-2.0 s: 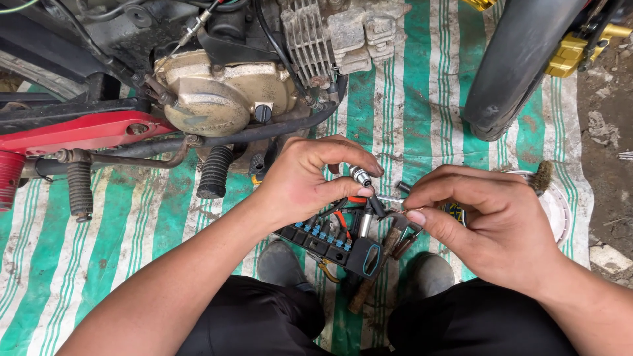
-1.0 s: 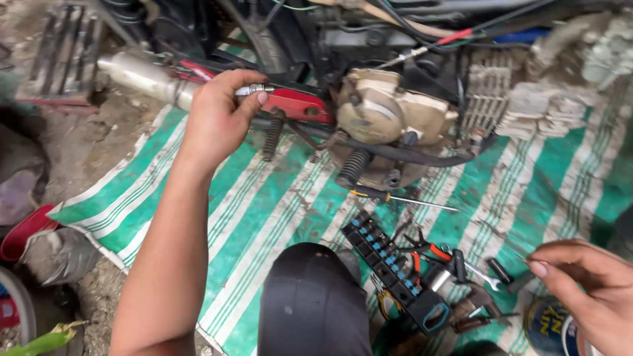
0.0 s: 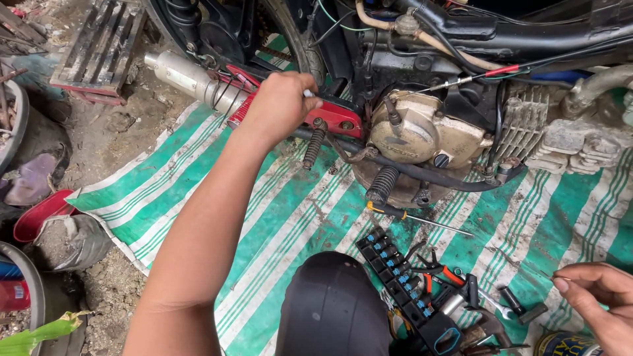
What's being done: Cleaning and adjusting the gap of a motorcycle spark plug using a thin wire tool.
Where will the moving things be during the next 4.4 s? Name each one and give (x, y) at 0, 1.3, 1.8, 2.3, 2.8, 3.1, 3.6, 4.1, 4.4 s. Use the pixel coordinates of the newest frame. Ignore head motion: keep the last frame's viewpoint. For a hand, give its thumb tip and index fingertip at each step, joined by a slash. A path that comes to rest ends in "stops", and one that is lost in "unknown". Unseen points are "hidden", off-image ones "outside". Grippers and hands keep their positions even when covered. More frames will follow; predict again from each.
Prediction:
spark plug: (310, 94) (568, 282) (573, 297) (571, 299) (574, 300) (573, 299) (569, 298) (530, 269) (468, 322)
thin wire: (540, 275) outside (611, 331) (601, 328) (608, 328) (597, 320) (592, 319) (582, 323) (626, 344)
left hand: (317, 107)/(312, 96) (561, 298)/(585, 284) (559, 309)/(582, 299) (557, 312)/(581, 300) (559, 308)/(583, 298) (557, 307)/(581, 296) (558, 309)/(580, 297) (530, 287)/(541, 276) (464, 323)/(468, 317)
right hand: (559, 289)/(559, 280) outside/(631, 336) (625, 348)/(623, 342) (620, 345)/(612, 335) (609, 338)/(608, 334) (602, 332)/(589, 326) (597, 330)/(586, 325) (597, 336)/(593, 332) outside

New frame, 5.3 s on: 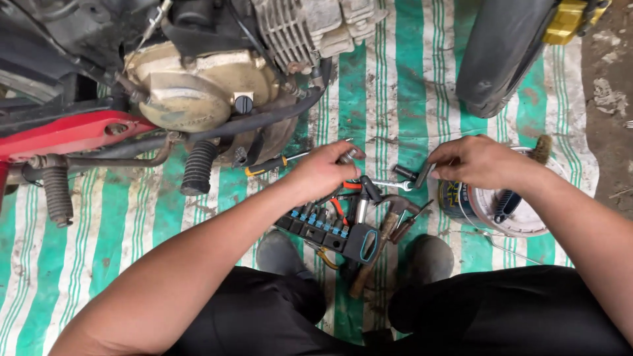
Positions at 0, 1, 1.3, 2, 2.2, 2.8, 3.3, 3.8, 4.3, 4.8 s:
spark plug: (347, 157) (333, 144) (344, 133) (388, 155) (392, 155) (428, 136) (435, 131) (438, 151) (401, 154) (358, 127)
black spark plug cap with cable: (314, 82) (314, 82) (314, 82) (314, 82) (314, 82) (306, 85) (311, 93) (317, 89) (277, 129) (281, 152)
left hand: (357, 171)/(361, 158) (342, 159)/(351, 150) (354, 146)/(360, 143) (405, 183)/(388, 133) (408, 180)/(384, 132) (310, 89)/(299, 85) (319, 105)/(309, 105) (321, 87)/(313, 93) (279, 113)/(261, 108) (272, 150)/(270, 124)
right hand: (439, 173)/(433, 165) (446, 150)/(442, 145) (439, 168)/(428, 153) (401, 160)/(394, 151) (402, 156)/(396, 147) (445, 137)/(442, 110) (450, 140)/(446, 111) (451, 150)/(447, 121) (408, 155)/(396, 123) (365, 130)/(340, 111)

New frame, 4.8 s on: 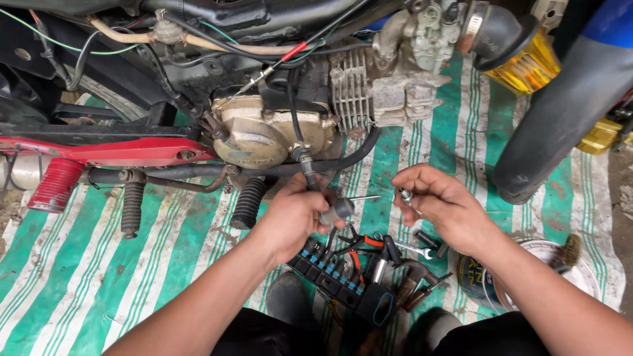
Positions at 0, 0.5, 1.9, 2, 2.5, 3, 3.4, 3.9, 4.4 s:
spark plug: (408, 199) (385, 226) (388, 209) (383, 210) (364, 211) (366, 209) (361, 215) (360, 213) (333, 209)
black spark plug cap with cable: (335, 208) (334, 224) (333, 213) (333, 214) (336, 214) (337, 214) (342, 215) (343, 213) (311, 210)
left hand: (327, 205)/(327, 180) (323, 210)/(353, 177) (321, 201)/(344, 174) (320, 201)/(344, 175) (325, 203)/(345, 178) (333, 202)/(342, 180) (339, 191)/(343, 186) (343, 187)/(347, 183) (312, 193)/(308, 183)
right hand: (414, 203)/(393, 181) (355, 249)/(345, 218) (391, 227)/(397, 198) (388, 226)/(394, 197) (366, 227)/(374, 206) (368, 222)/(372, 202) (358, 227)/(362, 212) (357, 228)/(359, 203) (376, 253)/(367, 218)

